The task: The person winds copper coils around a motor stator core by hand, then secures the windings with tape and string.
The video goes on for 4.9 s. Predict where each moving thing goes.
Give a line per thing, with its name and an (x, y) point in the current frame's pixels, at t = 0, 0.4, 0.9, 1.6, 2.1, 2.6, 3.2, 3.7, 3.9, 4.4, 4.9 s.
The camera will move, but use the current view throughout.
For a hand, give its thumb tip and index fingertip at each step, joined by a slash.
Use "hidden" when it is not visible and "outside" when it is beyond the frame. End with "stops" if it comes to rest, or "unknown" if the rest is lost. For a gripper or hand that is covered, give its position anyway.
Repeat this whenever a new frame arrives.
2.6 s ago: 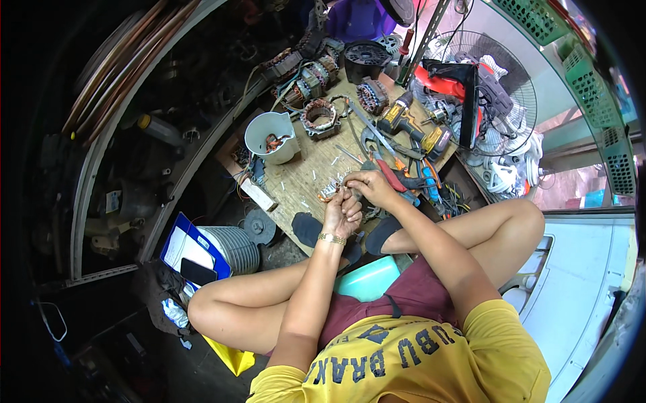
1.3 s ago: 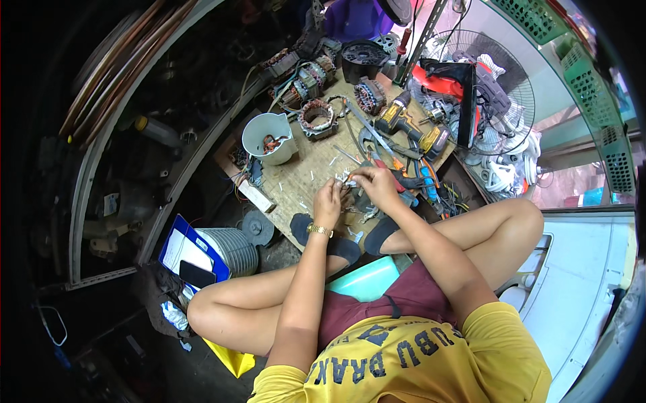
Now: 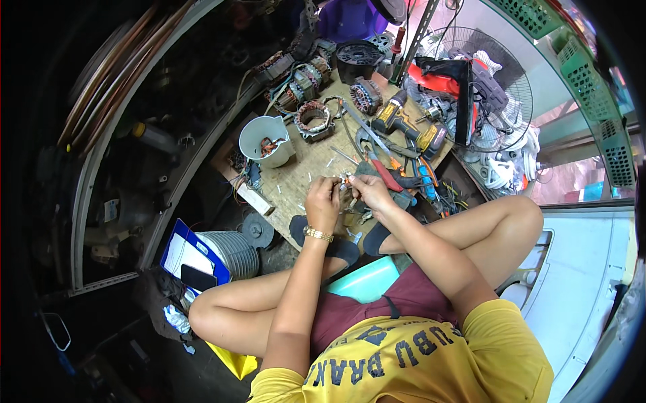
copper winding bundle with white insulation: (345, 185) (343, 187) (339, 185) (331, 190) stops
small copper wire coil: hidden hidden (325, 188) (306, 167) (337, 173) (304, 120) (258, 131) hidden hidden hidden hidden
blue and white tissue pack: (177, 318) (177, 318) (177, 318) (177, 318) (177, 318) (177, 318) (177, 318) (177, 318) (171, 311) (154, 289) (312, 225)
left hand: (335, 184)/(336, 181) (339, 189)/(337, 187) (327, 186)/(328, 179) (303, 162)/(300, 164) (338, 174)/(335, 176) (323, 179)/(317, 165) (273, 154)/(269, 158) (256, 205)/(255, 194) (155, 268)/(141, 270) (156, 287)/(141, 282) (303, 225)/(291, 201)
right hand: (346, 179)/(345, 188) (345, 182)/(343, 190) (347, 182)/(347, 187) (364, 185)/(362, 174) (348, 177)/(343, 156) (325, 123)/(326, 106) (279, 135)/(277, 116) (278, 128)/(279, 99) (320, 155)/(323, 127) (318, 194)/(304, 173) (325, 220)/(336, 179)

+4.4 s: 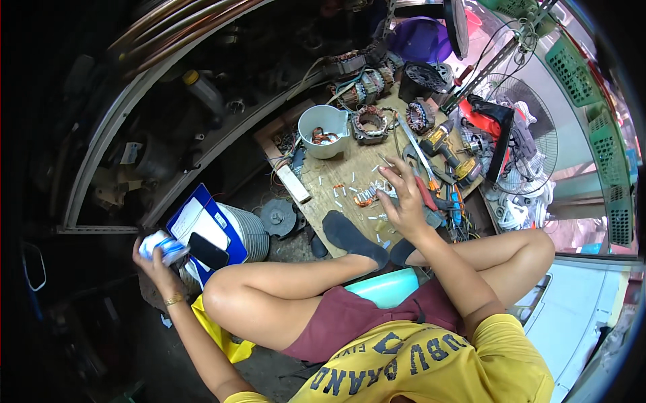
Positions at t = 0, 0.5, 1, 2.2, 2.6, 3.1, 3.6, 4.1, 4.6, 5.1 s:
blue and white tissue pack: (161, 248) (379, 220) (368, 213) (282, 191) (132, 261) (160, 274) stops
piece of white tissue: hidden hidden hidden (376, 186) (395, 187) (387, 203) (391, 197) (392, 209) (404, 204) (397, 206)
left hand: (163, 246)/(145, 236) (376, 217)/(364, 191) (366, 211)/(346, 188) (263, 202)/(267, 163) (145, 266)/(127, 256) (365, 225)/(379, 200) (390, 201)/(391, 188) (397, 208)/(404, 197) (402, 209)/(408, 195) (402, 213)/(404, 205)
right hand: (384, 193)/(384, 169) (393, 218)/(409, 183) (404, 210)/(422, 183) (396, 191)/(404, 164) (410, 192)/(425, 165) (399, 203)/(407, 175) (421, 225)/(401, 201) (421, 223)/(399, 209) (421, 232)/(402, 212) (420, 224)/(400, 211)

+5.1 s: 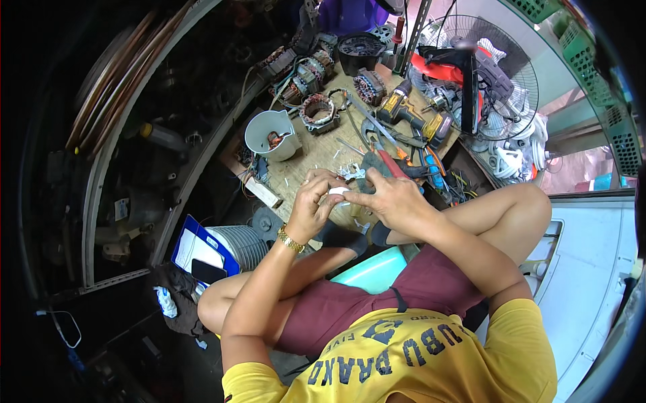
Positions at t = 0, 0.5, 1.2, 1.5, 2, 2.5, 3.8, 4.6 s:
piece of white tissue: (339, 192) (354, 172) (379, 150) (362, 164) (355, 170) (357, 177) (402, 109) (372, 138)
left hand: (345, 199)/(345, 189) (353, 178)/(360, 164) (340, 182)/(327, 181) (342, 163)/(340, 150) (357, 175)/(358, 167) (353, 175)/(356, 168) (331, 174)/(321, 176) (342, 165)/(345, 166)
right hand: (373, 204)/(342, 196) (368, 205)/(356, 175) (379, 183)/(380, 155) (378, 184)/(363, 170) (380, 182)/(360, 175) (380, 184)/(360, 181) (387, 143)/(398, 114) (370, 166)/(375, 136)

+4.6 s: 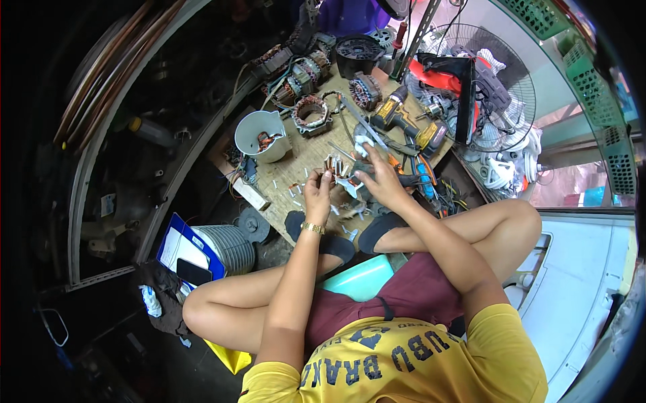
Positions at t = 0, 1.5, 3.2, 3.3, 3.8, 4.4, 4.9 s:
copper winding bundle with white insulation: (340, 174) (338, 188) (334, 183) (333, 181) (331, 189) (348, 189) (348, 187)
piece of white tissue: (362, 145) (341, 149) (339, 147) (357, 137) (345, 142) (357, 138) (356, 150)
left hand: (329, 172)/(332, 173) (341, 191)/(336, 190) (338, 196)/(330, 192) (328, 189)/(323, 186) (318, 179)/(321, 177) (332, 197)/(336, 173) (330, 177)/(330, 176)
right hand: (358, 175)/(365, 144) (354, 188)/(340, 152) (346, 186)/(343, 148) (354, 175)/(356, 140) (336, 184)/(345, 143) (343, 178)/(353, 143) (344, 176)/(348, 152)

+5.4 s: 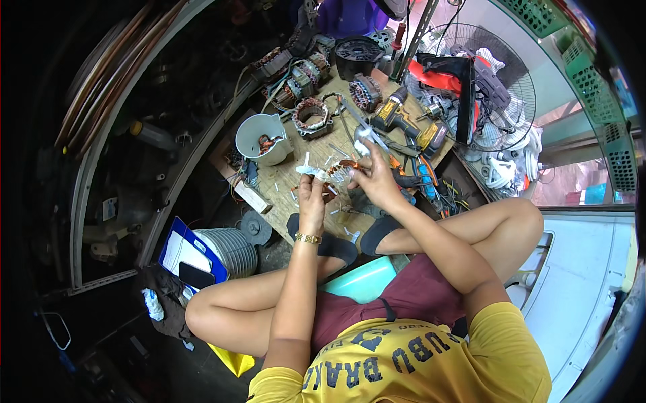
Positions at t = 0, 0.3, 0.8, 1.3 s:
copper winding bundle with white insulation: (335, 173) (339, 170) (345, 171) (321, 182)
piece of white tissue: (362, 138) (364, 137) (367, 135) (342, 171)
left hand: (320, 176)/(321, 171) (311, 178)/(318, 166) (335, 178)/(333, 177) (310, 177)/(312, 182)
right hand: (351, 175)/(360, 141) (357, 160)/(364, 132) (354, 161)/(365, 134) (350, 200)/(344, 172)

